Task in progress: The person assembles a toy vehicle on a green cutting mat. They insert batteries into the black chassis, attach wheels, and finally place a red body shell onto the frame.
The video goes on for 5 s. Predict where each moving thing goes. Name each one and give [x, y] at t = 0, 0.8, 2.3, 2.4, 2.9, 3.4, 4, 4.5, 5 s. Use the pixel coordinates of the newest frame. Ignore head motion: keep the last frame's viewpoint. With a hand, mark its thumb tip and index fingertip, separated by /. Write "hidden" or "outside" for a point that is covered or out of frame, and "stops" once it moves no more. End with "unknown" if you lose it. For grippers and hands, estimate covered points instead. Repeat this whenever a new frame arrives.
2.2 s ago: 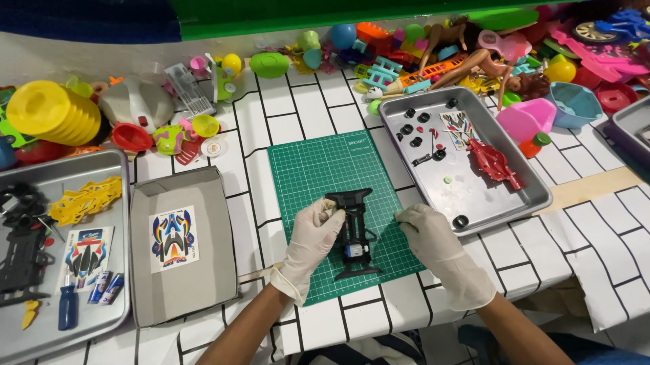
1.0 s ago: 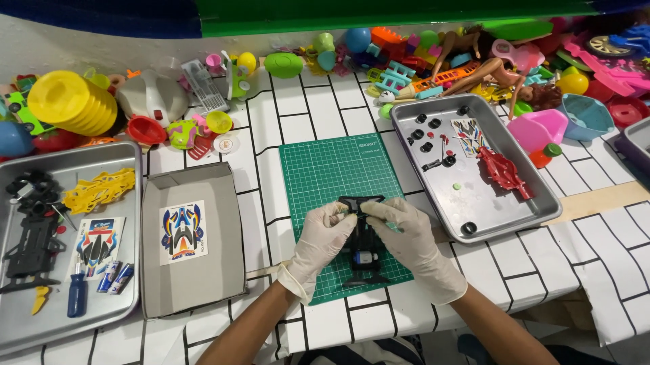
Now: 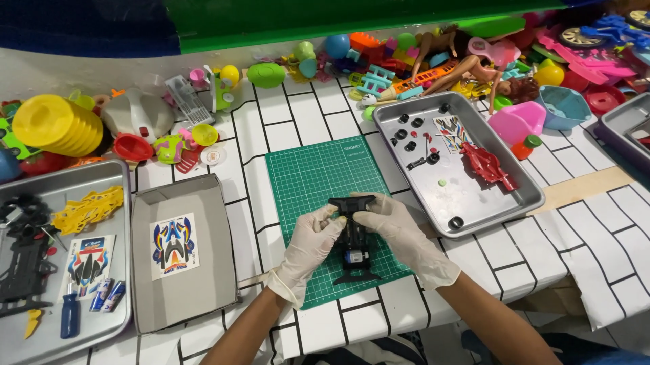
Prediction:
small black cover plate: hidden hidden [487, 154] [485, 150] [478, 137] [377, 201] [352, 207] stops
right hand: [349, 219]/[352, 196] [449, 158]/[452, 144] [501, 151]/[491, 155] [489, 158]/[486, 158] [480, 151]/[484, 142] [380, 202]/[383, 190] [365, 215]/[361, 197] [366, 223]/[372, 203] [363, 222]/[366, 208]

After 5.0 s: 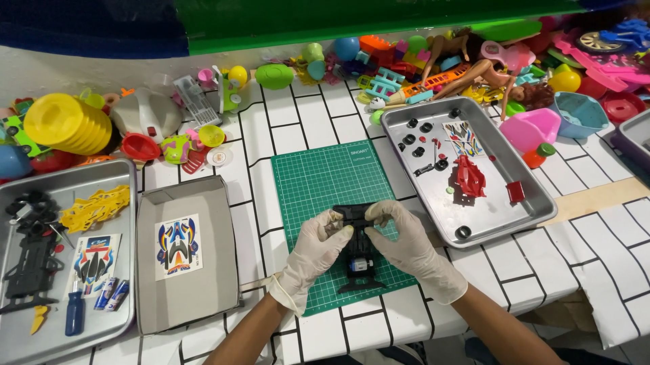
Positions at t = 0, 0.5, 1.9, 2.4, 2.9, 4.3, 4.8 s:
left hand: [357, 229]/[355, 217] [348, 223]/[345, 220] [345, 221]/[348, 219] [344, 223]/[346, 222] [344, 224]/[346, 222] [352, 227]/[355, 227] [354, 236]/[344, 263]
right hand: [367, 228]/[370, 215] [369, 219]/[373, 212] [369, 225]/[369, 221] [369, 222]/[367, 210] [376, 222]/[382, 219] [374, 222]/[374, 224] [376, 240]/[381, 239]

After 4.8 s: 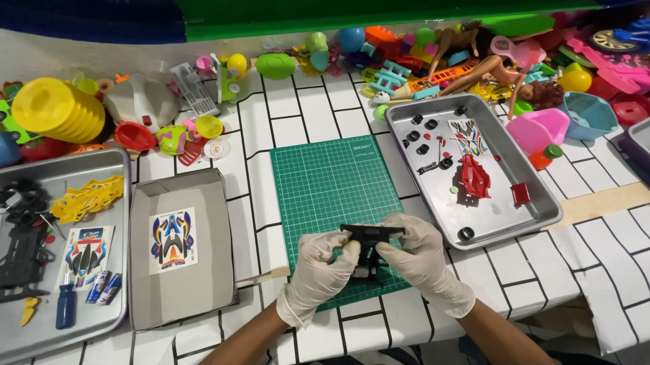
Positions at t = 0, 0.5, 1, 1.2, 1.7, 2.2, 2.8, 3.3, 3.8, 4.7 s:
black toy car chassis: [368, 248] [358, 238] [359, 239] [360, 241] [352, 248] [351, 251] [352, 252] [356, 241] stops
red car body shell: [474, 177] [474, 177] [480, 167] [492, 170] [495, 176] stops
narrow black plastic clip: [428, 168] [428, 168] [428, 168] [428, 168] [428, 168] [428, 168] [428, 170] [428, 183] [430, 185] [355, 237]
left hand: [354, 237]/[343, 266] [349, 215]/[353, 211] [343, 214]/[351, 210] [356, 224]/[354, 214] [363, 231]/[356, 214] [365, 233]/[356, 210] [342, 215]/[358, 203] [336, 211]/[345, 209] [341, 211]/[348, 213] [339, 213]/[347, 215]
right hand: [377, 242]/[382, 241] [386, 213]/[385, 197] [469, 192]/[473, 178] [475, 191]/[484, 183] [450, 175]/[445, 162] [440, 155]/[441, 150] [433, 172]/[423, 165] [429, 182]/[424, 174] [435, 193]/[432, 186] [361, 239]/[356, 229]

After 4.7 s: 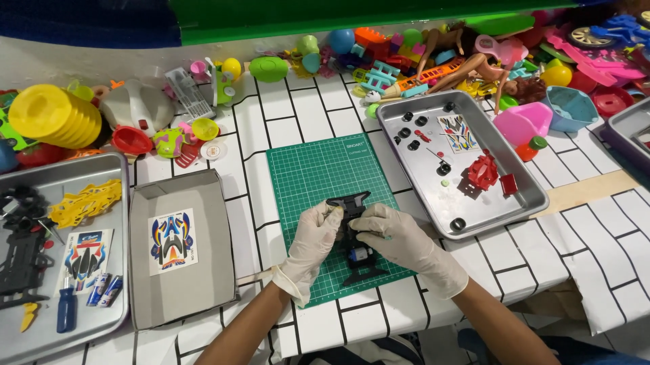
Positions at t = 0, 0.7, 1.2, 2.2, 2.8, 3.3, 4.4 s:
black toy car chassis: [356, 238] [358, 244] [355, 230] [359, 218] [353, 226] stops
black toy wheel: [413, 145] [413, 145] [413, 145] [413, 145] [416, 145] hidden [438, 198]
left hand: [337, 209]/[344, 211] [342, 213]/[345, 216] [333, 207]/[339, 207] [340, 209]/[335, 194] [320, 215]/[316, 209] stops
right hand: [359, 233]/[354, 224] [356, 233]/[351, 229] [362, 224]/[364, 204] [356, 235]/[365, 194] [413, 151]/[411, 134] [407, 118]/[402, 106] [435, 168]/[431, 160]

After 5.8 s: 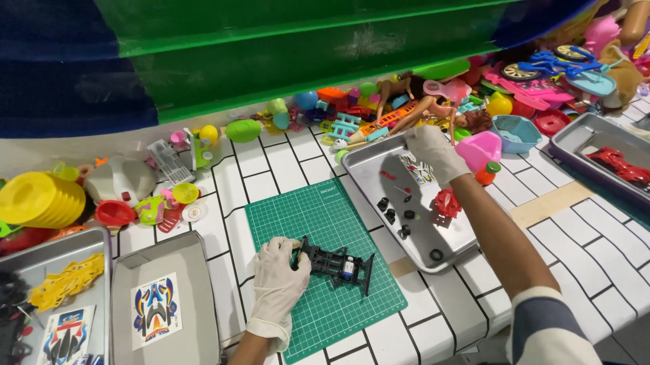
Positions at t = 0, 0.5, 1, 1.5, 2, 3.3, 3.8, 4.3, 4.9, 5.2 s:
black toy wheel: [405, 143] [413, 154] [420, 222] [421, 222] [419, 223] hidden hidden hidden hidden hidden
right hand: [411, 137]/[406, 148] [416, 160]/[403, 157] [423, 228]/[412, 218] [422, 230]/[415, 217] [420, 231]/[412, 218] [418, 229]/[411, 223] [418, 232]/[420, 234] [421, 233]/[404, 197] [398, 213]/[391, 209] [417, 205]/[409, 195]

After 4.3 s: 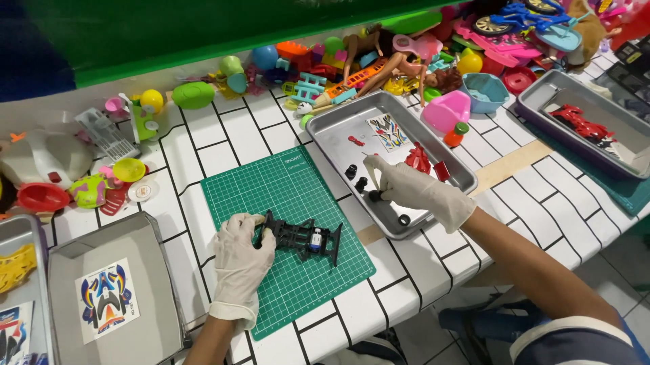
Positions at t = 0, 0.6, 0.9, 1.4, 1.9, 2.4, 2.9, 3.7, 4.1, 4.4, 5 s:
black rubber tire: [404, 219] [404, 219] [404, 219] [406, 219] [402, 219] [399, 205] [399, 208] [397, 204] [315, 236] [277, 225] [268, 225]
thin metal axle with gear: [372, 157] [372, 157] [372, 157] [372, 157] [372, 157] [372, 157] [372, 157] [372, 157] [372, 157] [358, 170] [332, 195]
left hand: [267, 233]/[264, 224] [267, 232]/[264, 224] [266, 233]/[264, 224] [267, 233]/[265, 225] [267, 233]/[265, 224] [268, 232]/[264, 225] [268, 233]/[263, 224] [266, 231]/[263, 223] [310, 244]/[309, 220] [281, 234]/[279, 214] [274, 235]/[265, 223]
right hand: [386, 202]/[369, 165] [364, 182]/[357, 178] [383, 173]/[374, 163] [410, 214]/[399, 211] [405, 224]/[393, 214] [401, 208]/[393, 198] [427, 200]/[412, 204] [398, 211]/[387, 200] [319, 242]/[322, 236] [369, 162]/[364, 158] [387, 156]/[391, 163]

